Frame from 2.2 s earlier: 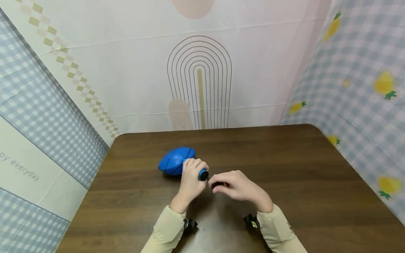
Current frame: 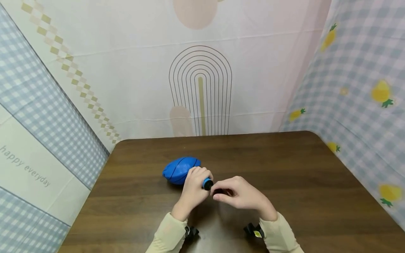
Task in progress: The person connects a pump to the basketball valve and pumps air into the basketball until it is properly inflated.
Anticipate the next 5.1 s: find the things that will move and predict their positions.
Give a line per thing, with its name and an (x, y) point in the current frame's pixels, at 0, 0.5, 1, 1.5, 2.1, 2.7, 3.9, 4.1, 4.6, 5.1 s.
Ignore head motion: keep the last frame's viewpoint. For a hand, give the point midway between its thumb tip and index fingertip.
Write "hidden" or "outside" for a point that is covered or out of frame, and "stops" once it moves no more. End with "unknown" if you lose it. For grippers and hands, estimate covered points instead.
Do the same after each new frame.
blue and black hand pump: (206, 183) (209, 185) (198, 178) (207, 184) (193, 176) (206, 182) (198, 179) (204, 183) (207, 185) (197, 179)
blue deflated basketball: (181, 170) (182, 171) (175, 168) (180, 169) (173, 167) (179, 169) (175, 170) (178, 171) (181, 170) (175, 166)
left hand: (212, 180) (215, 184) (202, 178) (214, 183) (199, 174) (213, 181) (205, 178) (209, 182) (212, 184) (202, 177)
right hand: (215, 197) (219, 200) (216, 199) (214, 198) (215, 204) (211, 194) (225, 202) (223, 201) (217, 196) (211, 199)

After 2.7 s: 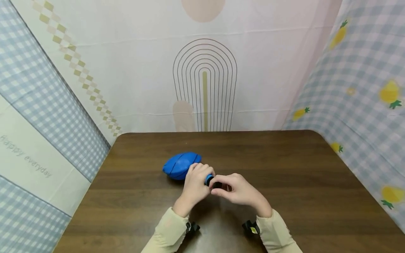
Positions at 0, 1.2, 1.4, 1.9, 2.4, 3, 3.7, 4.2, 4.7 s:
blue and black hand pump: (208, 179) (201, 176) (206, 179) (209, 182) (199, 176) (194, 173) (201, 176) (202, 176) (194, 171)
left hand: (215, 178) (207, 174) (211, 178) (214, 181) (204, 173) (200, 171) (206, 174) (208, 175) (200, 170)
right hand: (213, 191) (228, 200) (226, 198) (220, 193) (214, 196) (215, 194) (210, 194) (208, 190) (212, 198)

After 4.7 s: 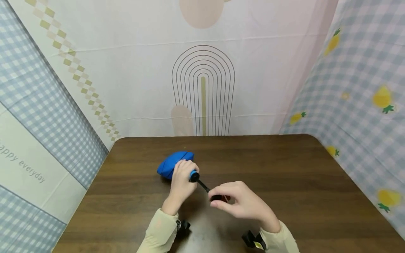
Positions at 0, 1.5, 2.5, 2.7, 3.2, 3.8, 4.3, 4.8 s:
blue and black hand pump: (193, 175) (202, 179) (202, 179) (201, 180) (202, 182) (191, 173) (207, 183) (190, 173)
blue deflated basketball: (175, 164) (178, 165) (180, 165) (181, 166) (184, 166) (173, 162) (181, 165) (173, 163)
left hand: (199, 174) (209, 178) (211, 178) (210, 177) (212, 179) (200, 172) (215, 183) (201, 173)
right hand: (211, 202) (207, 190) (208, 188) (208, 194) (209, 201) (213, 196) (211, 195) (225, 187)

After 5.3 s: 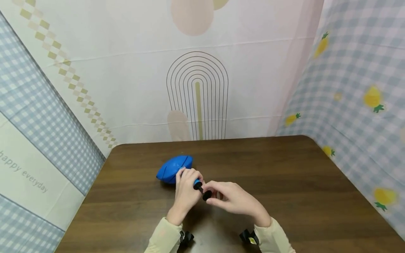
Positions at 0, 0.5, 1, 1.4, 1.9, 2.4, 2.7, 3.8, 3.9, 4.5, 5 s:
right hand: (208, 197) (204, 195) (210, 199) (205, 192) (204, 207) (204, 200) (202, 206) (202, 194) (203, 195) (204, 197) (210, 207)

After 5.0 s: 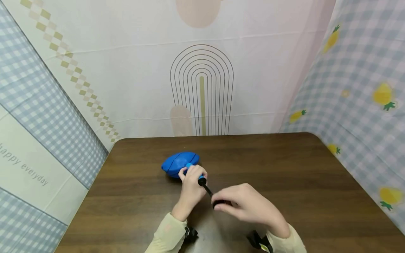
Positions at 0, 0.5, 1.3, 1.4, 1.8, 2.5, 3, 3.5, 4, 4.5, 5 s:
blue and black hand pump: (201, 179) (204, 181) (199, 179) (201, 180) (197, 177) (201, 177) (198, 175) (195, 173) (203, 178) (196, 174) (192, 171)
blue deflated basketball: (180, 164) (182, 165) (181, 170) (182, 172) (180, 170) (183, 166) (181, 166) (180, 165) (183, 173) (172, 168) (170, 169)
left hand: (206, 178) (216, 184) (208, 174) (209, 174) (206, 170) (209, 169) (206, 168) (204, 168) (211, 171) (205, 168) (198, 166)
right hand: (215, 205) (207, 193) (212, 190) (209, 187) (211, 197) (207, 189) (207, 190) (210, 199) (209, 187) (211, 187) (216, 187)

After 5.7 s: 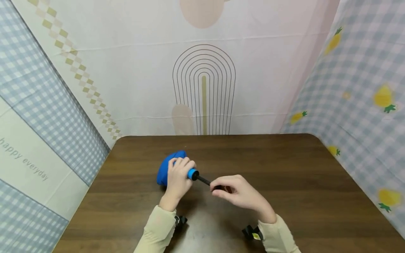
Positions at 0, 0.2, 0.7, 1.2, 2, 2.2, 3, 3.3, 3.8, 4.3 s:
blue deflated basketball: (170, 168) (162, 169) (173, 172) (165, 173) (164, 174) (166, 174) (179, 172) (168, 170) (165, 168) (164, 168)
left hand: (196, 169) (194, 168) (202, 170) (201, 171) (200, 169) (204, 171) (208, 171) (198, 167) (200, 169) (194, 166)
right hand: (213, 192) (218, 190) (210, 188) (209, 184) (211, 181) (204, 182) (206, 184) (210, 185) (204, 183) (208, 186)

